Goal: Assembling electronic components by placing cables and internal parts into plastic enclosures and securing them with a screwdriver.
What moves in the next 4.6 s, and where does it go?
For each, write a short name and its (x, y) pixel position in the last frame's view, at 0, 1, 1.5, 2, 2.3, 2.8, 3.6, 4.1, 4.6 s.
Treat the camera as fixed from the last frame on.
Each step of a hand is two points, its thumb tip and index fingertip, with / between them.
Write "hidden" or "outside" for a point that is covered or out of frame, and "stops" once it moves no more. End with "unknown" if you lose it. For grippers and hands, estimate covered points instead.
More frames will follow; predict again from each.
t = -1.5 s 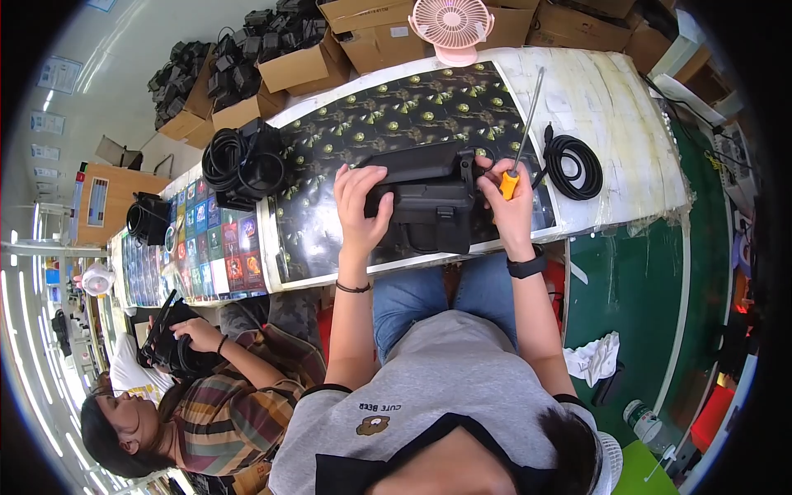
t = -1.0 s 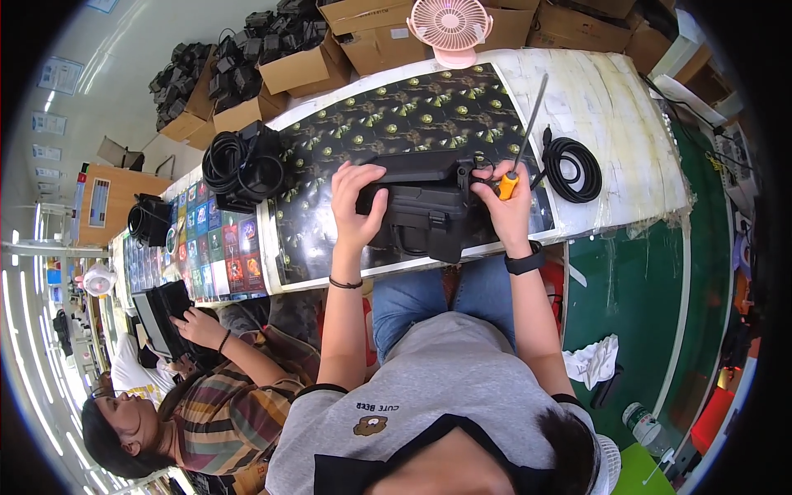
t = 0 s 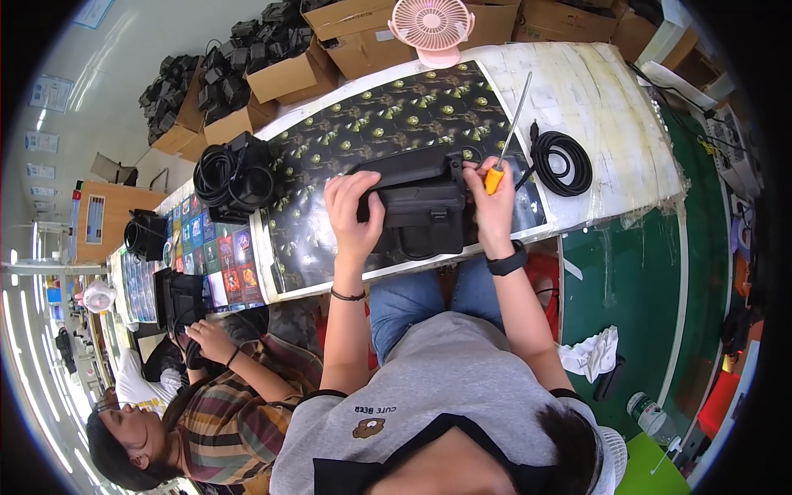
black plastic enclosure: (412, 203) (361, 161) (330, 190) stops
coiled black cable: (561, 163) (514, 173) (428, 154) (437, 199) (445, 217) (454, 241) (456, 242) (458, 236) (470, 222)
yellow-handled screwdriver: (505, 150) (528, 162) (496, 166) (485, 190) (510, 169) (516, 181) (515, 182) (528, 181) (546, 175)
left hand: (366, 197)/(368, 183) (338, 182)/(332, 165) (337, 181)/(326, 161) (429, 189)/(412, 172) (436, 209)/(432, 190) (459, 234)/(456, 216) (471, 227)/(466, 209) (475, 234)/(471, 219) (483, 210)/(475, 196)
right hand: (457, 172)/(481, 171) (508, 194)/(526, 186) (440, 201)/(471, 188) (446, 237)/(467, 227) (475, 199)/(496, 193) (473, 226)/(499, 210) (475, 229)/(505, 203) (484, 228)/(509, 219) (487, 203)/(514, 193)

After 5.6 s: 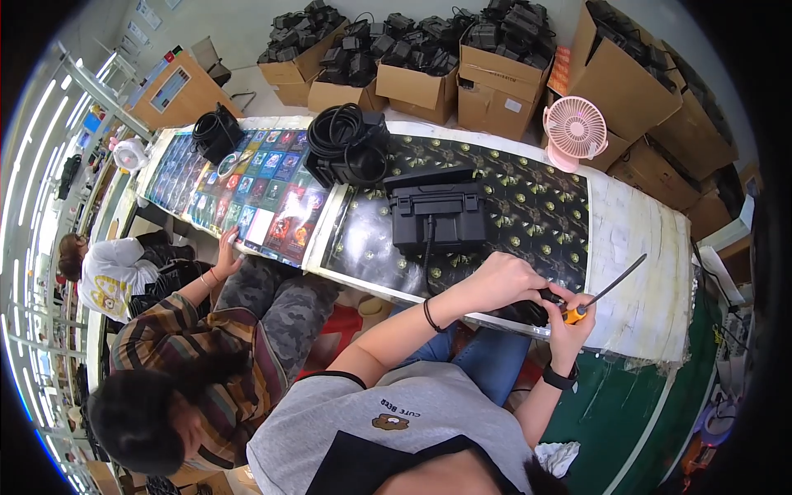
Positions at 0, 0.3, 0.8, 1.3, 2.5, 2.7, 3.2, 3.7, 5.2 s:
black plastic enclosure: (437, 210) (437, 210) (437, 210) (437, 210) (380, 173) stops
coiled black cable: (525, 307) (530, 304) (531, 294) (485, 226) (377, 140) stops
yellow-handled screwdriver: (596, 297) (598, 297) (595, 272) (607, 255) (605, 253) (603, 254) (605, 249) stops
left hand: (539, 303)/(539, 288) (539, 296)/(543, 282) (535, 291)/(537, 271) (480, 238)/(487, 211) (410, 154)/(389, 140) (416, 191)/(401, 168) (440, 247)/(436, 223) (441, 244)/(438, 221) (383, 210)/(390, 205)
right hand: (546, 301)/(570, 305) (545, 296)/(569, 302) (540, 287)/(564, 290) (587, 264)/(588, 260) (584, 259)/(587, 253) (579, 257)/(581, 250) (588, 263)/(589, 255) (589, 260)/(590, 253) (590, 251)/(593, 243)

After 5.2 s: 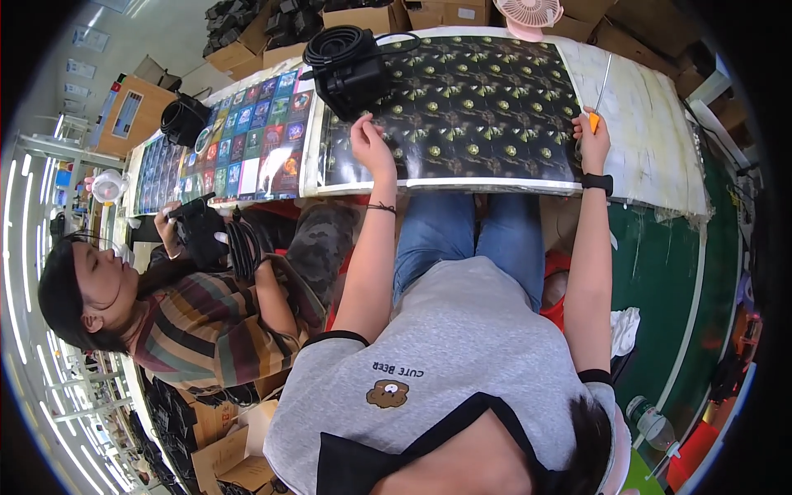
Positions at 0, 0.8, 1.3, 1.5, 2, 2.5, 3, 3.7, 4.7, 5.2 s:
left hand: (363, 115)/(370, 108) (366, 122)/(372, 116) (371, 124)/(377, 119) (377, 121)/(383, 117) (384, 122)/(389, 118) (388, 120)/(394, 117) (441, 117)/(433, 134) (574, 235)/(537, 203) (451, 123)/(443, 139) (454, 132)/(445, 147)

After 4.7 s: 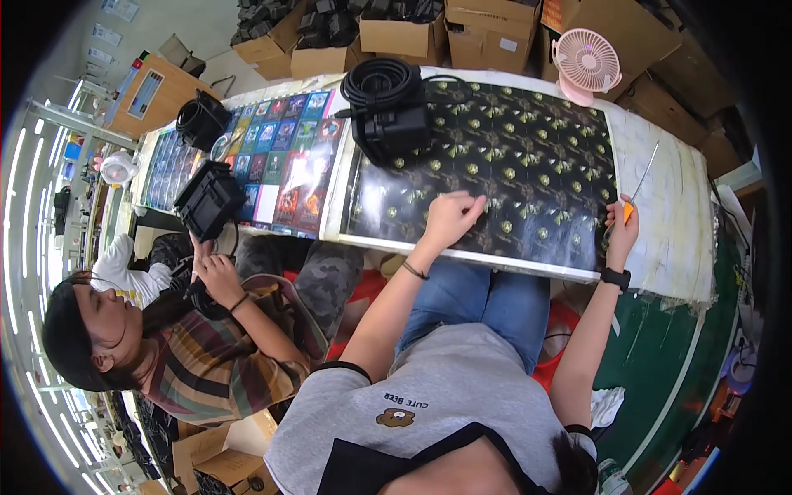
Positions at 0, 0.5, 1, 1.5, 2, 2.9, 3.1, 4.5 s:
yellow-handled screwdriver: (636, 192) (627, 190) (626, 188) (566, 155) (550, 156) (550, 159) (549, 159) (600, 180)
left hand: (487, 189)/(476, 202) (489, 198)/(476, 209) (482, 200)/(474, 216) (490, 171)/(484, 190) (535, 190)/(520, 194) (525, 185)/(529, 168) unknown
right hand: (621, 193)/(622, 185) (612, 196)/(613, 190) (612, 203)/(612, 197) (575, 167)/(581, 158) (563, 181)/(569, 172) (565, 178)/(571, 169) (566, 181)/(571, 171) (585, 169)/(594, 175)

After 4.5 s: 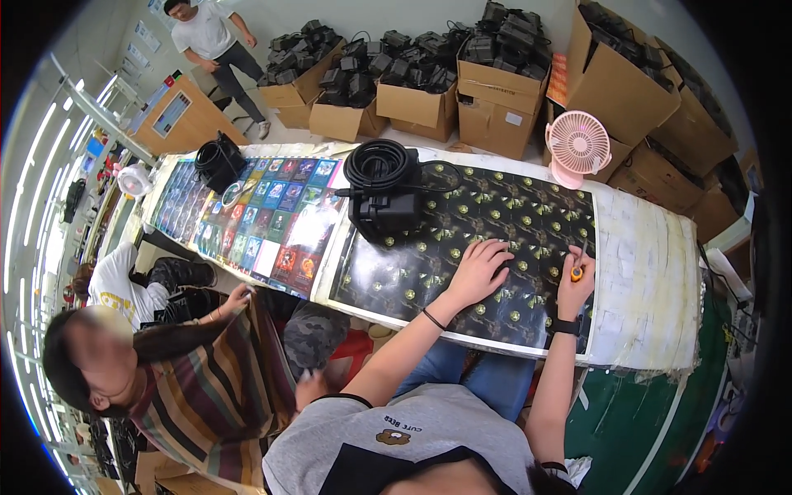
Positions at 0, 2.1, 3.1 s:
yellow-handled screwdriver: (579, 262) (597, 295) (596, 284)
right hand: (566, 252)/(574, 258) (588, 261)/(582, 252) (584, 255)/(580, 247)

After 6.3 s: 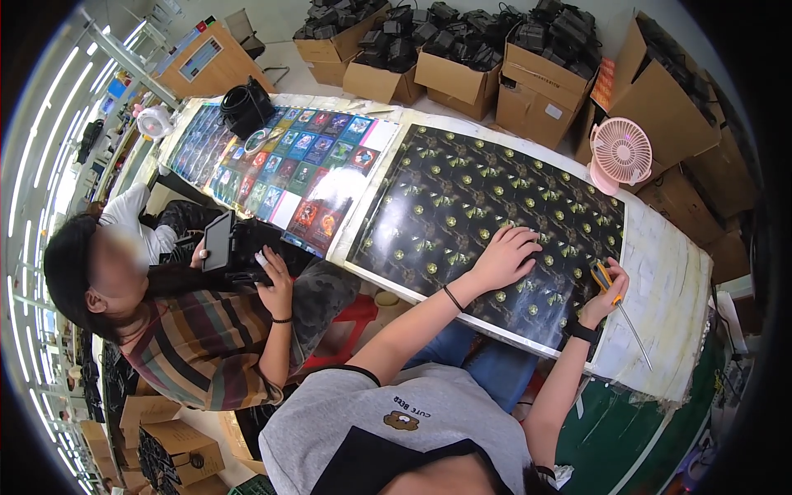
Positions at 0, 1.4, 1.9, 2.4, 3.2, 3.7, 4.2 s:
right hand: (623, 274)/(610, 270) (621, 274)/(605, 269) (621, 274)/(604, 268) (616, 275)/(596, 277) stops

